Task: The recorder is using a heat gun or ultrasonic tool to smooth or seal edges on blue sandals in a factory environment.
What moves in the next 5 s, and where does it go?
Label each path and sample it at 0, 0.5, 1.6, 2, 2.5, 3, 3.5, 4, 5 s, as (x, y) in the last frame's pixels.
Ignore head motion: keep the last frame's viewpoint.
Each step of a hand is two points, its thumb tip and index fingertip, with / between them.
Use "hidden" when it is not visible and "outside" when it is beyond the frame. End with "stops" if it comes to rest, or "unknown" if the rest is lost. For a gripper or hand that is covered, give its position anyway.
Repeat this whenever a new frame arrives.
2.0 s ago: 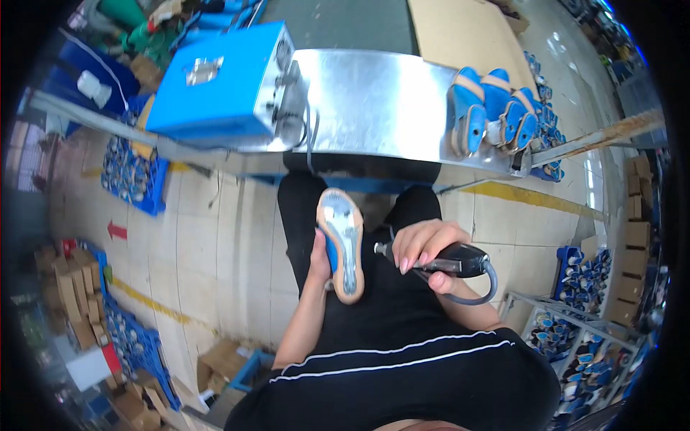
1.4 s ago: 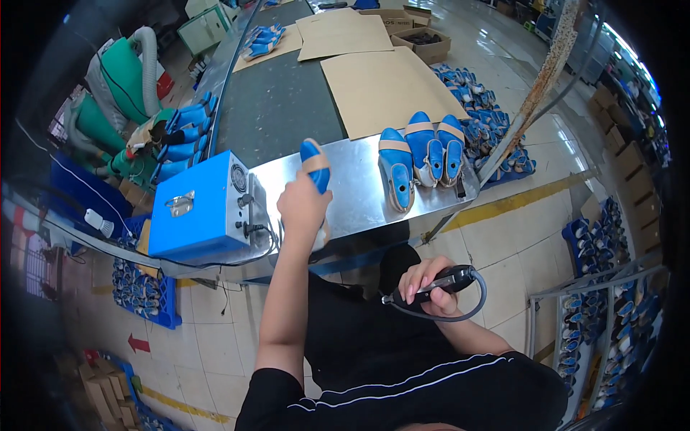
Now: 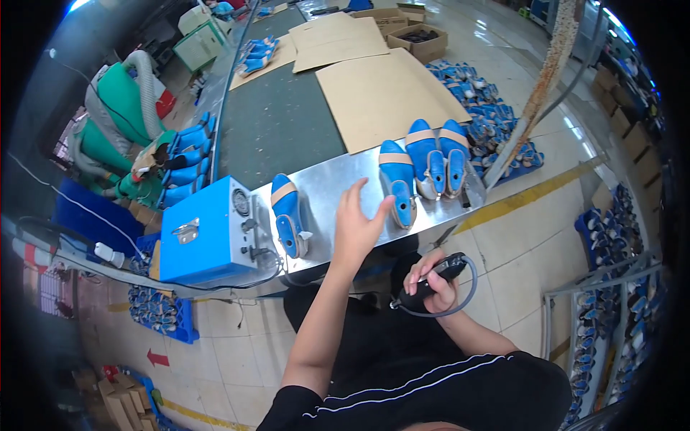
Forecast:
beige sandal on blue last: (397, 183) (379, 192) (325, 335) (361, 337) (366, 338) (365, 339) (355, 343) stops
black corded rotary tool: (432, 280) (454, 284) (384, 328) (348, 324) (352, 328) (350, 329) (347, 334) (358, 316) (341, 332)
left hand: (387, 200)/(360, 179) (376, 206)/(360, 189) (281, 338)/(330, 304) (321, 332)/(375, 319) (326, 336)/(379, 323) (328, 338)/(380, 326) (329, 352)/(370, 335) stops
right hand: (429, 277)/(426, 271) (460, 277)/(453, 272) (432, 371)/(399, 331) (355, 327)/(353, 313) (352, 336)/(352, 318) (350, 334)/(352, 318) (332, 341)/(339, 328) (344, 317)/(350, 303) (326, 340)/(332, 327)

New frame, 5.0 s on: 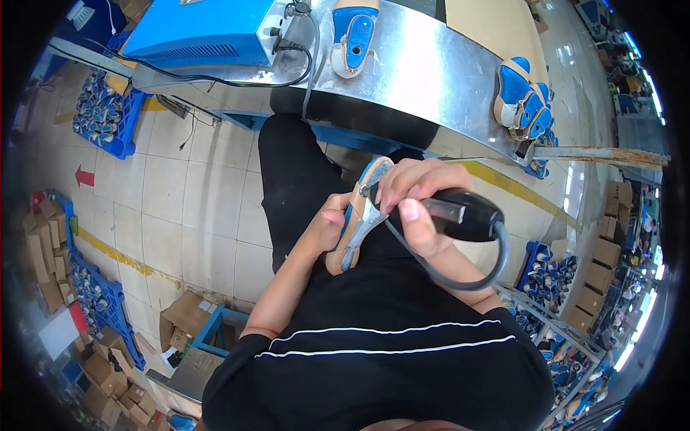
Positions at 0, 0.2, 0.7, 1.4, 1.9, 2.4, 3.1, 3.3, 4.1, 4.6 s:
beige sandal on blue last: (358, 214) (359, 213) (358, 213) (358, 213) (354, 209) (343, 212) stops
black corded rotary tool: (437, 208) (462, 213) (428, 236) (426, 246) (466, 222) (467, 217) (459, 206) (457, 203) (479, 210) (461, 224)
left hand: (328, 219)/(370, 209) (317, 213)/(370, 206) (318, 208)/(371, 205) (329, 211)/(363, 205) (302, 202)/(364, 196) (281, 199)/(348, 176) (287, 200)/(353, 174) (284, 201)/(352, 177) (286, 194)/(346, 171) (286, 192)/(344, 168)
right hand: (401, 209)/(420, 193) (461, 224)/(465, 197) (423, 262)/(429, 232) (377, 258)/(401, 240) (474, 239)/(476, 210) (484, 250)/(475, 207) (461, 221)/(455, 191) (445, 206)/(449, 189) (488, 224)/(488, 194) (442, 244)/(450, 213)

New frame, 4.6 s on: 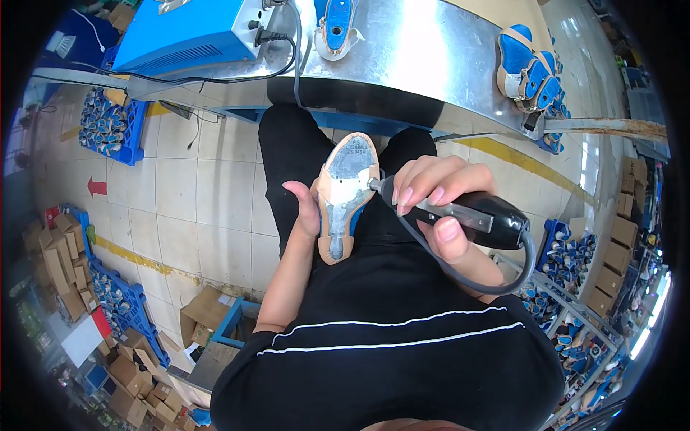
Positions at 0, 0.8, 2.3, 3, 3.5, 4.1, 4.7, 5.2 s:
black corded rotary tool: (453, 207) (442, 196) (425, 155) (405, 170) (402, 184) (396, 199) (383, 230) (371, 236)
left hand: (280, 183)/(341, 153) (280, 184)/(343, 155) (302, 175)/(361, 169) (311, 176)/(368, 182) (314, 170)/(368, 179) (311, 165)/(367, 174) (308, 156)/(363, 167) (307, 154)/(364, 166)
right hand: (432, 230)/(440, 195) (412, 205)/(428, 182) (394, 144)/(406, 133) (393, 171)/(395, 156) (382, 189)/(387, 173) (371, 211)/(377, 190) (366, 251)/(366, 231) (348, 259)/(350, 241)

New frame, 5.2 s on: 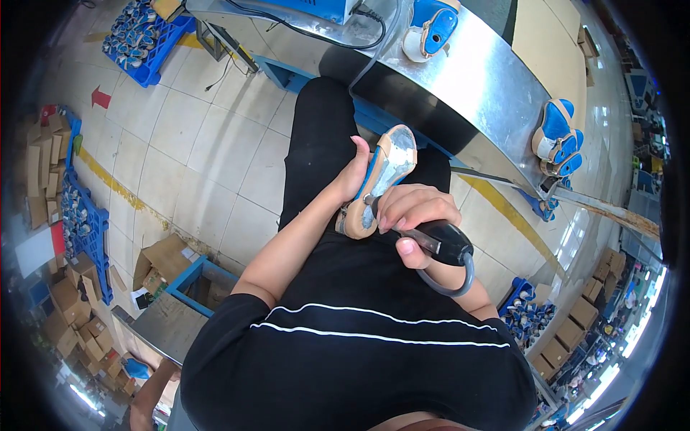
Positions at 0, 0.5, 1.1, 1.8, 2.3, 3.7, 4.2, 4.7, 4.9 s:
beige sandal on blue last: (376, 181) (375, 179) (375, 175) (372, 175) (370, 175) (367, 174) (371, 168) (532, 75) (476, 27)
black corded rotary tool: (423, 227) (417, 219) (468, 221) (438, 207) (424, 210) (428, 198) (480, 193) (536, 238) (528, 242)
left hand: (356, 134)/(396, 166) (351, 134)/(395, 162) (340, 130)/(392, 144) unknown
right hand: (392, 244)/(401, 226) (382, 224)/(395, 213) (471, 253)/(470, 221) (419, 226)/(416, 201) (394, 220)/(400, 201) (406, 206)/(406, 178) (490, 190)/(484, 178) (562, 249)/(555, 235) (552, 250)/(545, 237)

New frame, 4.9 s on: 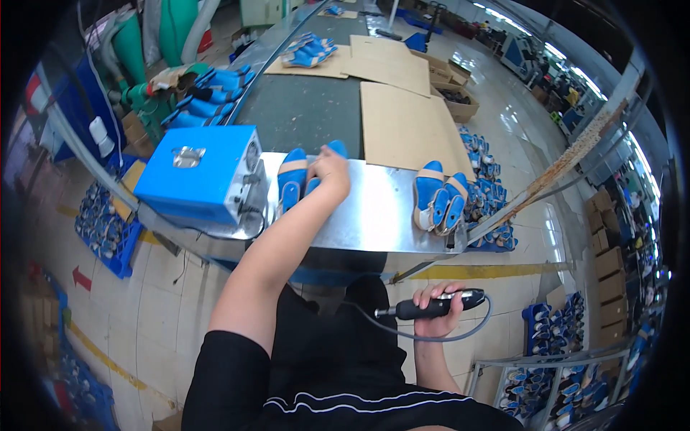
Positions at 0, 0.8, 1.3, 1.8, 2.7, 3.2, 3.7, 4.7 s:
beige sandal on blue last: (328, 176) (324, 190) stops
beige sandal on blue last: (429, 195) (430, 202) (403, 192) (331, 304) (321, 330) stops
black corded rotary tool: (433, 305) (447, 304) (448, 300) (460, 313) (333, 291) (336, 293) (337, 294) (342, 282)
left hand: (331, 167)/(322, 150) (463, 194)/(441, 182) (419, 192)/(396, 164) (320, 282)/(354, 291) (313, 329)/(323, 323) (318, 332)/(325, 324) (319, 333)/(326, 325) (325, 344)/(322, 321)
right hand: (460, 294)/(448, 290) (467, 293)/(458, 291) (466, 290)/(459, 287) (482, 334)/(468, 310) (367, 319)/(337, 283) (370, 315)/(339, 282) (365, 313)/(338, 284) (334, 277)/(335, 268)

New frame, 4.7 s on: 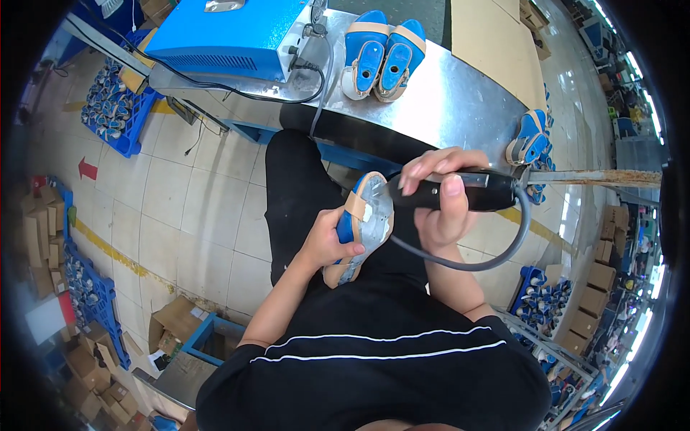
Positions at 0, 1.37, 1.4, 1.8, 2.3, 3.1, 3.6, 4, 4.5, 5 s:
beige sandal on blue last: (360, 228) (359, 228) (359, 228) (356, 229) (354, 223) (356, 225) (354, 228) (354, 225) (346, 224) (347, 225)
black corded rotary tool: (451, 191) (438, 219) (438, 219) (430, 215) (451, 210) (425, 229) (427, 224) (448, 214) (451, 226) (449, 222)
left hand: (370, 252)/(366, 218) (369, 248)/(365, 217) (369, 248)/(365, 217) (368, 248)/(362, 219) (332, 237)/(362, 209) (344, 235)/(363, 212) (348, 247)/(361, 214) (328, 243)/(358, 209) (301, 233)/(352, 198) (305, 235)/(353, 199)
right hand: (447, 182)/(440, 167) (451, 247)/(435, 205) (450, 245)/(435, 204) (395, 222)/(408, 198) (479, 217)/(460, 193) (429, 253)/(422, 217) (396, 234)/(410, 215) (448, 216)/(444, 195) (450, 235)/(448, 210) (442, 230)/(444, 210)

